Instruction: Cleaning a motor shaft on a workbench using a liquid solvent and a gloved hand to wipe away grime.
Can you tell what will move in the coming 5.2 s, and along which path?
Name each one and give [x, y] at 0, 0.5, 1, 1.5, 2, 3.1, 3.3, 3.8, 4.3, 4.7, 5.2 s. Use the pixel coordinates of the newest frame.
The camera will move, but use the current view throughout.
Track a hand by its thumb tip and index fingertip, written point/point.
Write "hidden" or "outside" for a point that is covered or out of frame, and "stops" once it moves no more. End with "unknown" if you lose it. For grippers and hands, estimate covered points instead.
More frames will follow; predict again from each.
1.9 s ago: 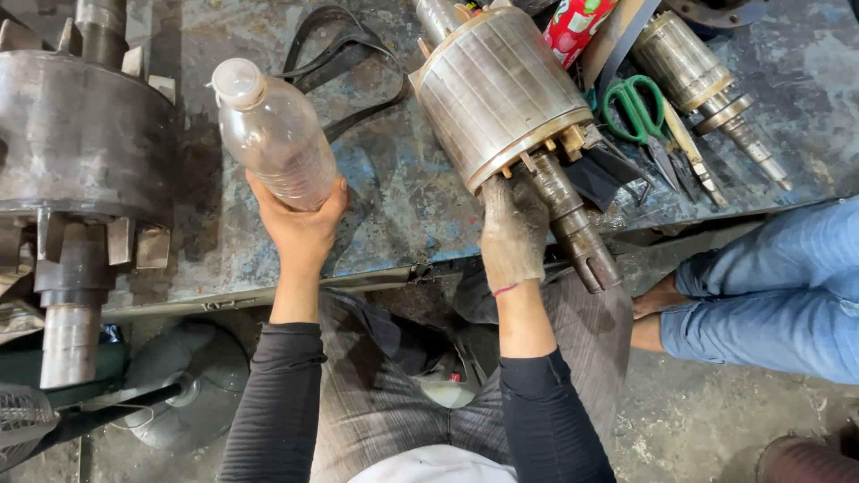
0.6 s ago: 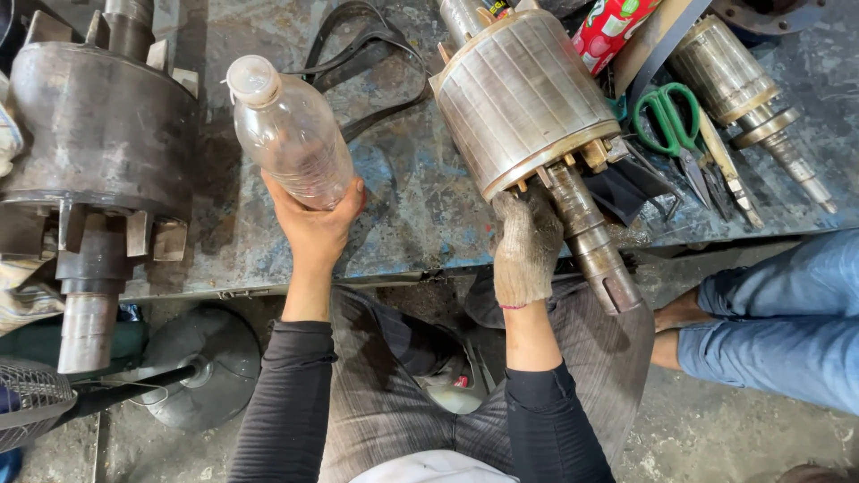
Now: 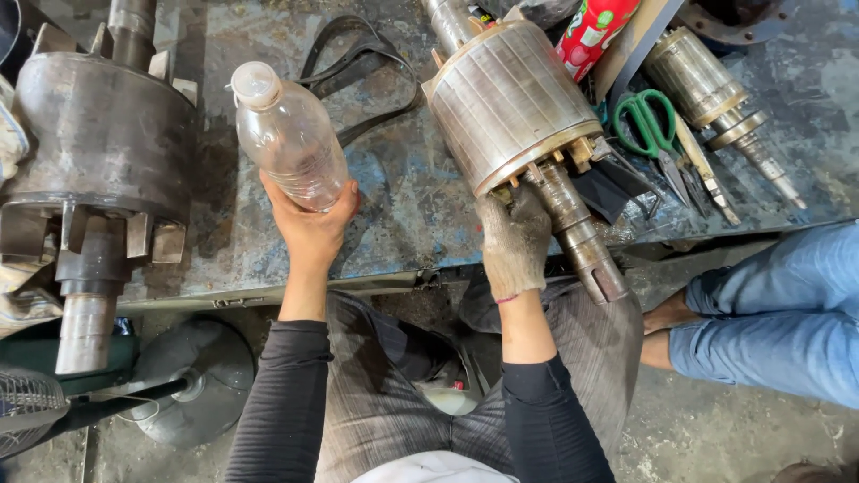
right hand: [481, 196]/[497, 192] [482, 196]/[498, 192] [490, 185]/[506, 182] [500, 186]/[516, 182] [508, 178]/[523, 176] [515, 188]/[514, 191] [514, 183]/[518, 179] [527, 179]/[517, 188] [536, 168]/[564, 147] [508, 166]/[524, 149] [537, 175]/[492, 85]

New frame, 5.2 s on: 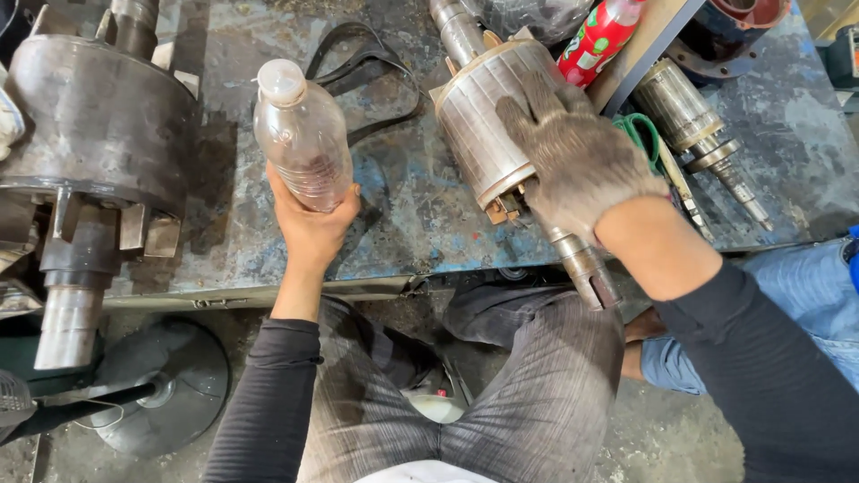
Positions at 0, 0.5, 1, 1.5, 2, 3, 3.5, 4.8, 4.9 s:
right hand: [537, 184]/[498, 96] [581, 180]/[478, 97] [591, 174]/[475, 99] [583, 169]/[488, 105] [593, 152]/[500, 116] [585, 171]/[500, 97] [579, 182]/[486, 107] [526, 190]/[470, 111] [519, 197]/[466, 108]

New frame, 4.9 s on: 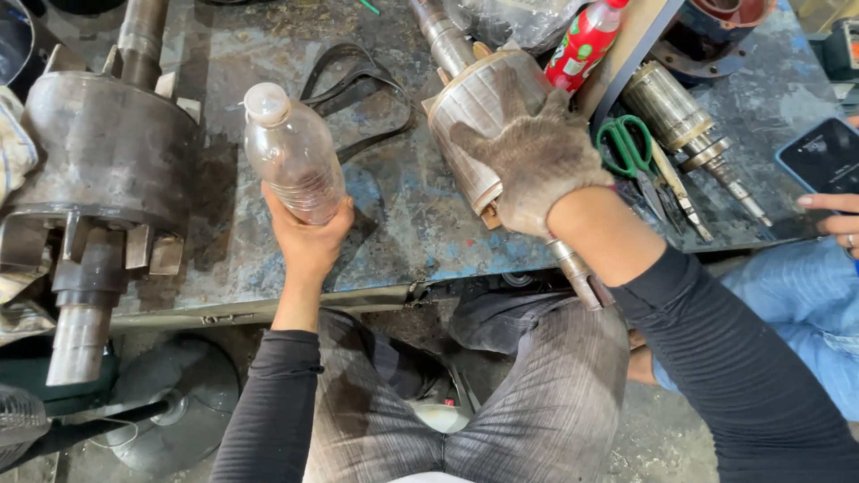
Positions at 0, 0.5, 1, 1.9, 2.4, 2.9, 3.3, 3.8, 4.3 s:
right hand: [503, 200]/[448, 117] [572, 162]/[468, 130] [572, 161]/[469, 124] [545, 193]/[498, 105] [541, 172]/[502, 119] [574, 186]/[546, 128] [550, 299]/[542, 280] [488, 254]/[521, 194] [463, 298]/[459, 252]

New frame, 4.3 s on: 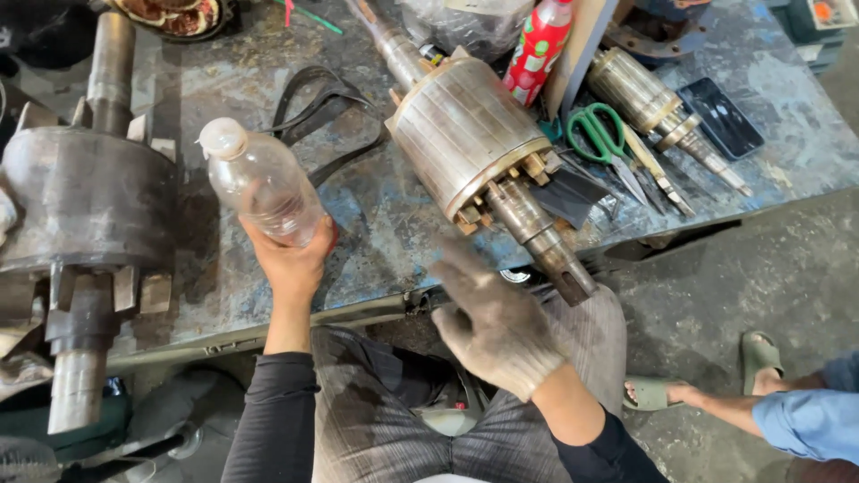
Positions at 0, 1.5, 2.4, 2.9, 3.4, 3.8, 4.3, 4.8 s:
right hand: [442, 304]/[433, 259] [475, 205]/[489, 199] [485, 210]/[489, 205] [471, 241]/[473, 248] [476, 212]/[474, 228] [466, 211]/[468, 217] [468, 213]/[474, 221] [463, 214]/[463, 214]

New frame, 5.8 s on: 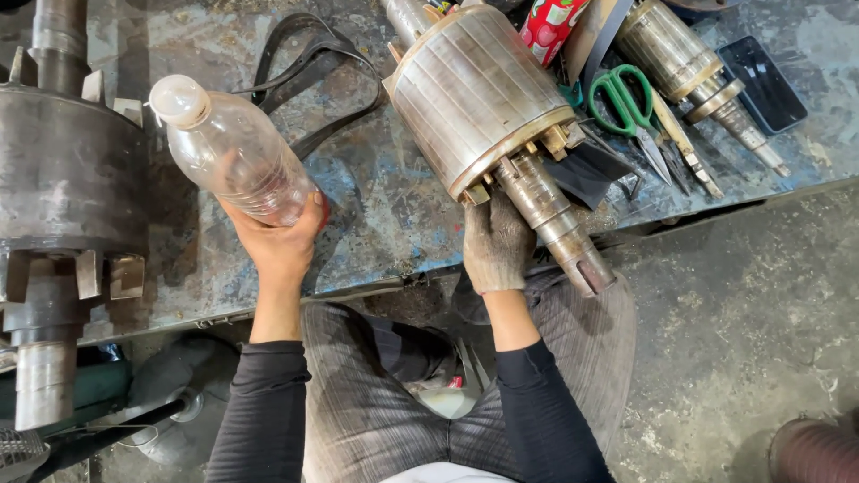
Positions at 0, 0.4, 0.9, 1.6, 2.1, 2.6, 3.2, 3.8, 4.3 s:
clear plastic bottle with red solvent: [240, 157] [244, 163] [327, 184] [385, 217] [392, 217] [389, 215] [274, 144] [253, 148] [256, 158]
left hand: [318, 186]/[220, 152] [326, 193]/[224, 158] [340, 229]/[279, 169] [328, 238]/[347, 188] [318, 220]/[359, 179] [321, 227]/[356, 175] [330, 189]/[243, 141] [328, 184]/[232, 149] [329, 217]/[221, 184]
right hand: [479, 191]/[477, 204] [468, 192]/[468, 204] [473, 197]/[474, 206] [484, 218]/[482, 211] [481, 224]/[470, 209] [484, 219]/[476, 224] [476, 197]/[474, 212] [485, 193]/[477, 201] [478, 199]/[479, 210]

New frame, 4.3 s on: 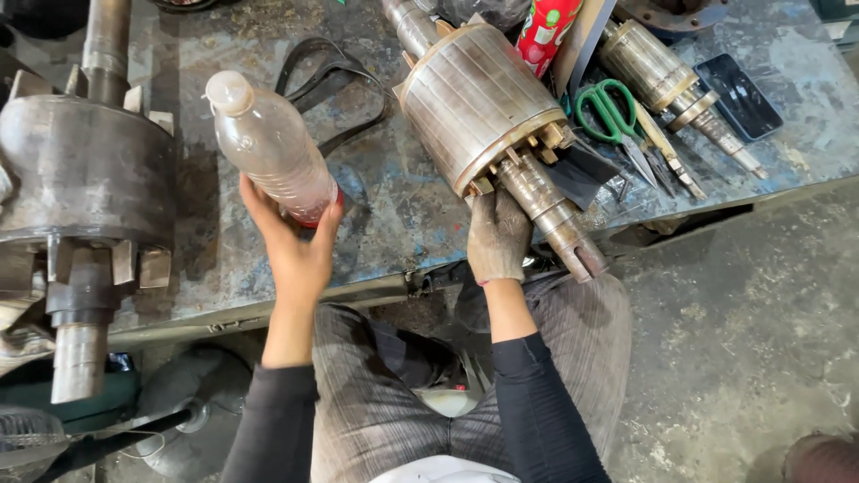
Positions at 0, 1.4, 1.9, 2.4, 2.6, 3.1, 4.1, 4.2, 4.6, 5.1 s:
left hand: [338, 211]/[243, 179] [466, 358]/[467, 358] [467, 355]/[469, 359] [465, 356]/[468, 356] [462, 358]/[460, 362] [453, 364]/[464, 350] [459, 369]/[473, 352] [458, 369]/[471, 351] [463, 360]/[470, 353] [465, 358]/[470, 353]
right hand: [473, 196]/[475, 207] [482, 185]/[474, 188] [488, 183]/[481, 173] [478, 188]/[470, 175] [486, 187]/[476, 198] [469, 201]/[473, 222] [489, 190]/[476, 209] [485, 195]/[479, 217] [487, 190]/[476, 203] [467, 202]/[468, 205]

